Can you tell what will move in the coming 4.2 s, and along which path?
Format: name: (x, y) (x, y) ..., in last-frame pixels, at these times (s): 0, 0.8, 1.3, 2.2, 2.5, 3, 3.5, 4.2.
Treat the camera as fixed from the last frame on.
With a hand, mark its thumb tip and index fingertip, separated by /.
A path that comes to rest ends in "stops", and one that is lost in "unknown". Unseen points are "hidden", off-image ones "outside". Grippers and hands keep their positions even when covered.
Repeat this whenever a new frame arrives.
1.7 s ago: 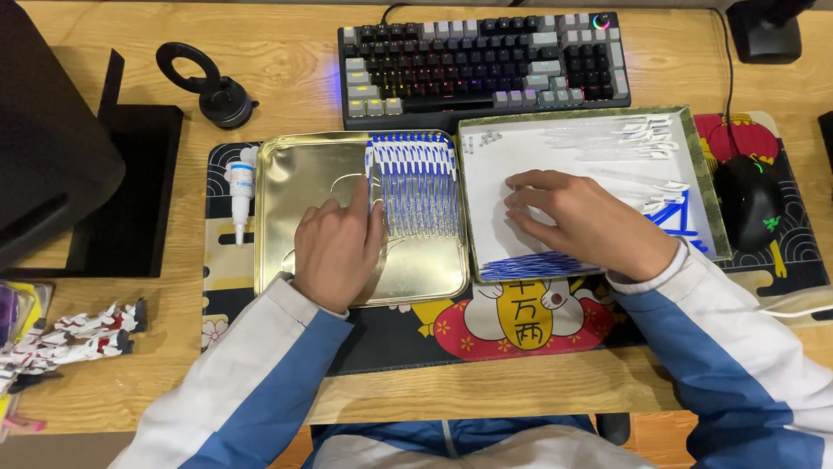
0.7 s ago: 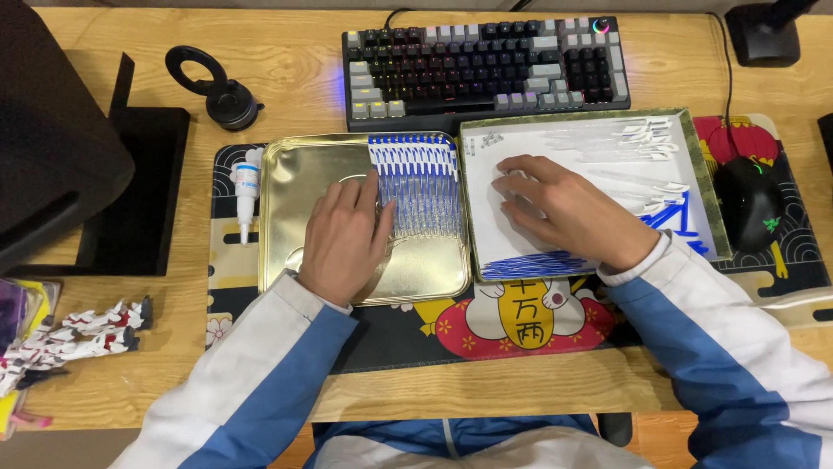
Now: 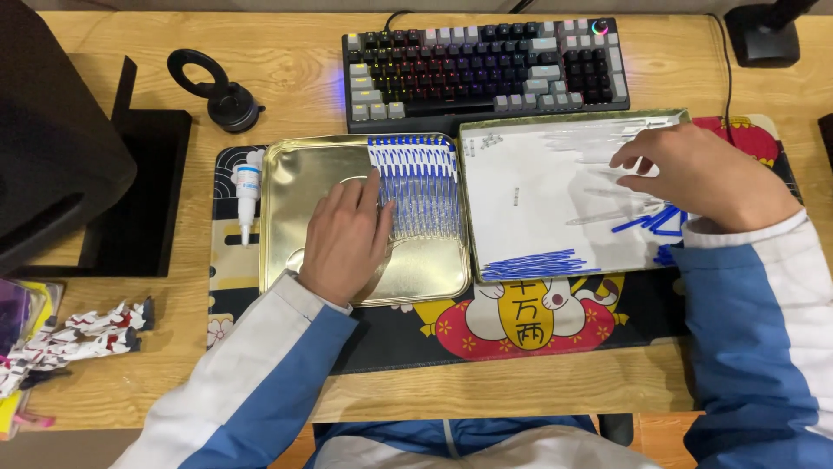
clear pen barrel with white clip: hidden (593, 158) (489, 248) (485, 225) (479, 216) (469, 205) stops
left hand: (391, 207)/(377, 173) (393, 202)/(394, 174) (457, 257)/(472, 240) (432, 232)/(445, 220) (430, 228)/(439, 215) (426, 222)/(432, 202) (428, 227)/(432, 208) (427, 224)/(436, 211)
right hand: (622, 181)/(617, 168) (594, 169)/(591, 162) (475, 258)/(466, 251) (522, 200)/(519, 196) (523, 201)/(521, 192) (545, 197)/(537, 194) (518, 239)/(492, 170) (519, 268)/(520, 265)

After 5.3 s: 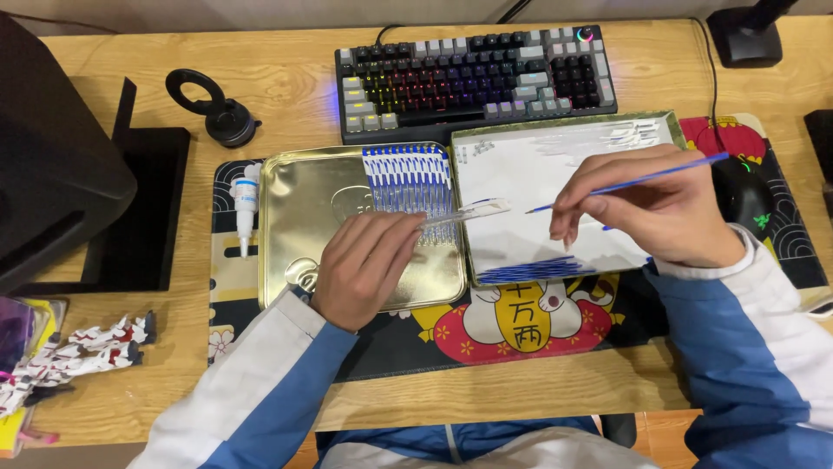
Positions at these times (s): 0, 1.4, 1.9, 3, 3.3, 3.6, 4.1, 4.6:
thin blue ink refill: (629, 182) (448, 225) (445, 226) (443, 223) (438, 219) (436, 219) (436, 217) (430, 213)
blue pen plunger: hidden hidden hidden (618, 217) (568, 199) (540, 199) (541, 188) (532, 187)
right hand: (582, 208)/(558, 206) (642, 267)/(631, 259) (650, 257)/(650, 256) (609, 226)/(577, 188) (547, 222)/(541, 198) (524, 207)/(513, 198) (523, 194)/(516, 188) (521, 193)/(509, 187)

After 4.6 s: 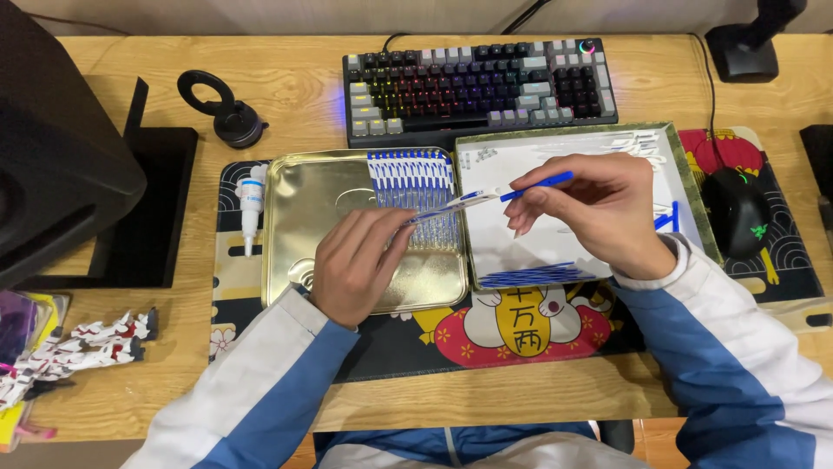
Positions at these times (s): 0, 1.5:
blue pen plunger: (536, 186) (520, 181)
right hand: (525, 192)/(514, 186) (508, 188)/(498, 181)

